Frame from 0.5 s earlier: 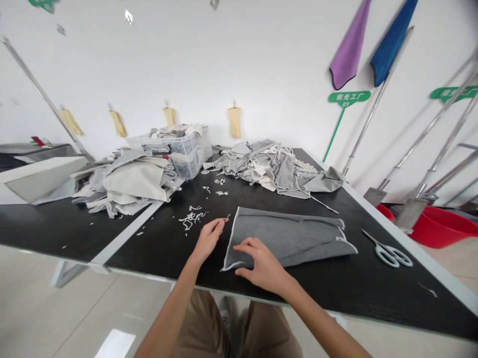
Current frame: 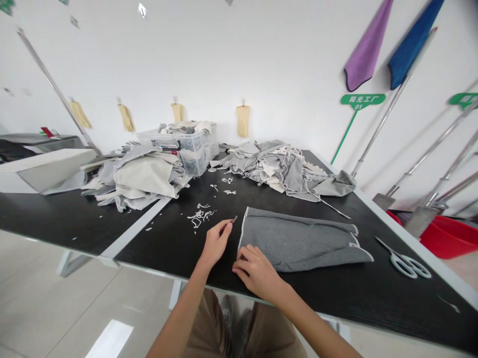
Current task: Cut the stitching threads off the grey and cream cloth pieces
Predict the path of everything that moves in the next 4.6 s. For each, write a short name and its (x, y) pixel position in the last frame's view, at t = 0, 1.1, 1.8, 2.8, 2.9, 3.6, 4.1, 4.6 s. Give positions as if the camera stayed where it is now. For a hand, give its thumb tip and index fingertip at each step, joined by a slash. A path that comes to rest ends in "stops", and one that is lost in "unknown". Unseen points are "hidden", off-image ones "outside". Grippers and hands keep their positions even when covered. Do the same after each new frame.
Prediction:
blue thread snips: (231, 222) (234, 259) (245, 256) (242, 255) (239, 257) (182, 266) stops
left hand: (231, 223)/(235, 220) (240, 260)/(244, 249) (250, 260)/(253, 249) (250, 258)/(252, 257) (245, 259)/(247, 255) (186, 266)/(189, 257) stops
right hand: (235, 268)/(234, 269) (254, 252)/(251, 257) (258, 251)/(256, 255) (262, 250)/(260, 255) (262, 249)/(261, 255) (218, 217)/(221, 220) (200, 201)/(201, 206) (201, 208)/(196, 210)

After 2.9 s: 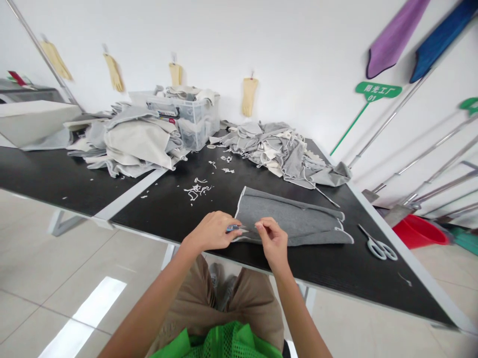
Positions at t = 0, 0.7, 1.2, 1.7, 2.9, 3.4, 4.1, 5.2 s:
blue thread snips: (235, 229) (179, 232) stops
left hand: (241, 231)/(243, 228) (183, 232)/(187, 225) stops
right hand: (259, 224)/(256, 228) (219, 190)/(220, 194) (199, 175)/(199, 180) (199, 182)/(194, 183) (195, 184)/(193, 185) (194, 174)/(191, 176) (218, 184)/(212, 179) (217, 197)/(214, 192)

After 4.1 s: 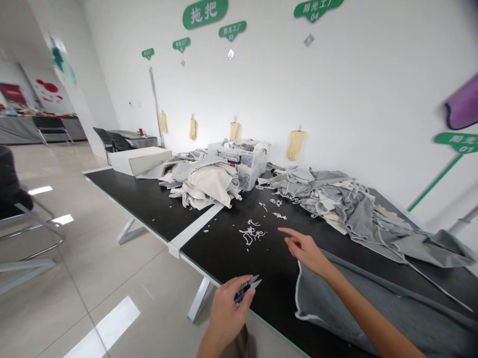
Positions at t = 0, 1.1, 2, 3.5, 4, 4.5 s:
blue thread snips: (247, 287) (247, 287) hidden (287, 269) (283, 284) (296, 288)
left hand: (252, 288)/(254, 278) (253, 290)/(255, 278) (222, 198)/(220, 198) (288, 275)/(287, 269) (298, 295)/(296, 283) (312, 296)/(308, 285)
right hand: (284, 237)/(276, 228) (290, 255)/(281, 245) (302, 272)/(293, 254) outside/(379, 336) outside/(438, 347) outside/(441, 351)

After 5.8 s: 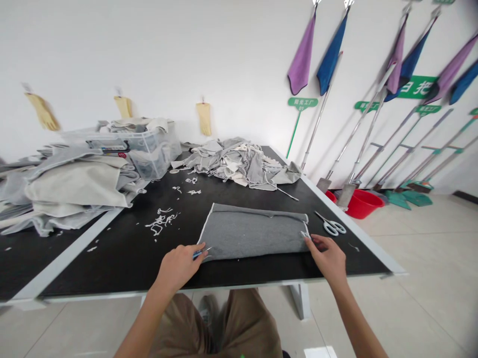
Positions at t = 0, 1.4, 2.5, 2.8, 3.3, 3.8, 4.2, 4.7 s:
blue thread snips: (201, 253) (220, 238) (311, 243) (314, 246) (317, 247) stops
white thread tuft: (305, 235) (320, 241) (330, 241) (332, 242) (331, 242) (332, 243) (330, 242) (338, 242)
left hand: (206, 252)/(204, 245) (222, 239)/(220, 228) (320, 248)/(315, 240) (323, 251)/(317, 244) (326, 253)/(314, 251) (325, 253)/(314, 251) (323, 254)/(311, 251) (321, 253)/(310, 250)
right hand: (307, 237)/(311, 237) (324, 237)/(322, 238) (331, 245)/(328, 246) (332, 247)/(330, 249) (331, 248)/(330, 250) (330, 248)/(329, 249) (329, 247)/(329, 248) (338, 246)/(335, 246)

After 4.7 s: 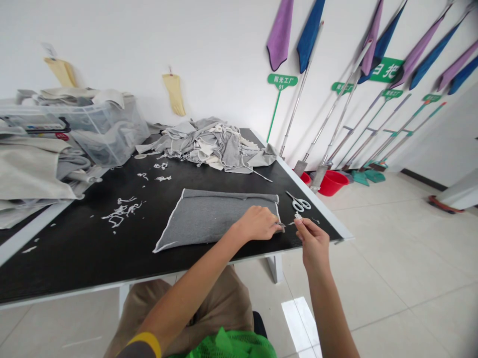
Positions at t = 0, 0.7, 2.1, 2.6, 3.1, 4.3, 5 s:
blue thread snips: (281, 225) (205, 253) (96, 329) hidden hidden (272, 200) (278, 201)
white thread tuft: (297, 217) (283, 215) (115, 201) hidden hidden hidden hidden
left hand: (282, 229)/(274, 227) (210, 255)/(215, 245) (107, 329)/(116, 308) unknown
right hand: (296, 221)/(295, 221) (280, 222)/(281, 220) (124, 199)/(116, 203) (168, 200)/(161, 200) (275, 206)/(278, 204) (282, 201)/(280, 201) (286, 200)/(284, 204)

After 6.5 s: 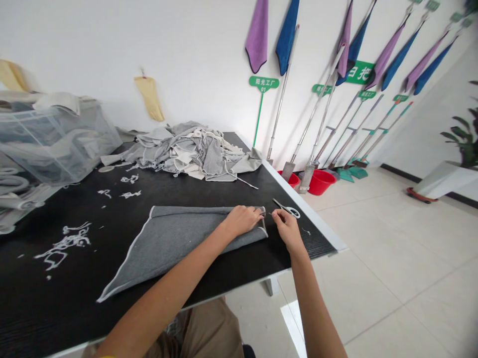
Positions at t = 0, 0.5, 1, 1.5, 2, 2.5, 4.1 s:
blue thread snips: (262, 214) (218, 236) (69, 355) outside outside outside outside
left hand: (264, 219)/(261, 213) (223, 240)/(223, 227) (81, 352)/(87, 322) outside outside outside outside/(48, 354)
right hand: (273, 212)/(272, 216) (276, 210)/(274, 213) (187, 210)/(192, 213) (84, 231)/(82, 236) (48, 242)/(29, 251) (52, 235)/(36, 235) (149, 207)/(148, 203)

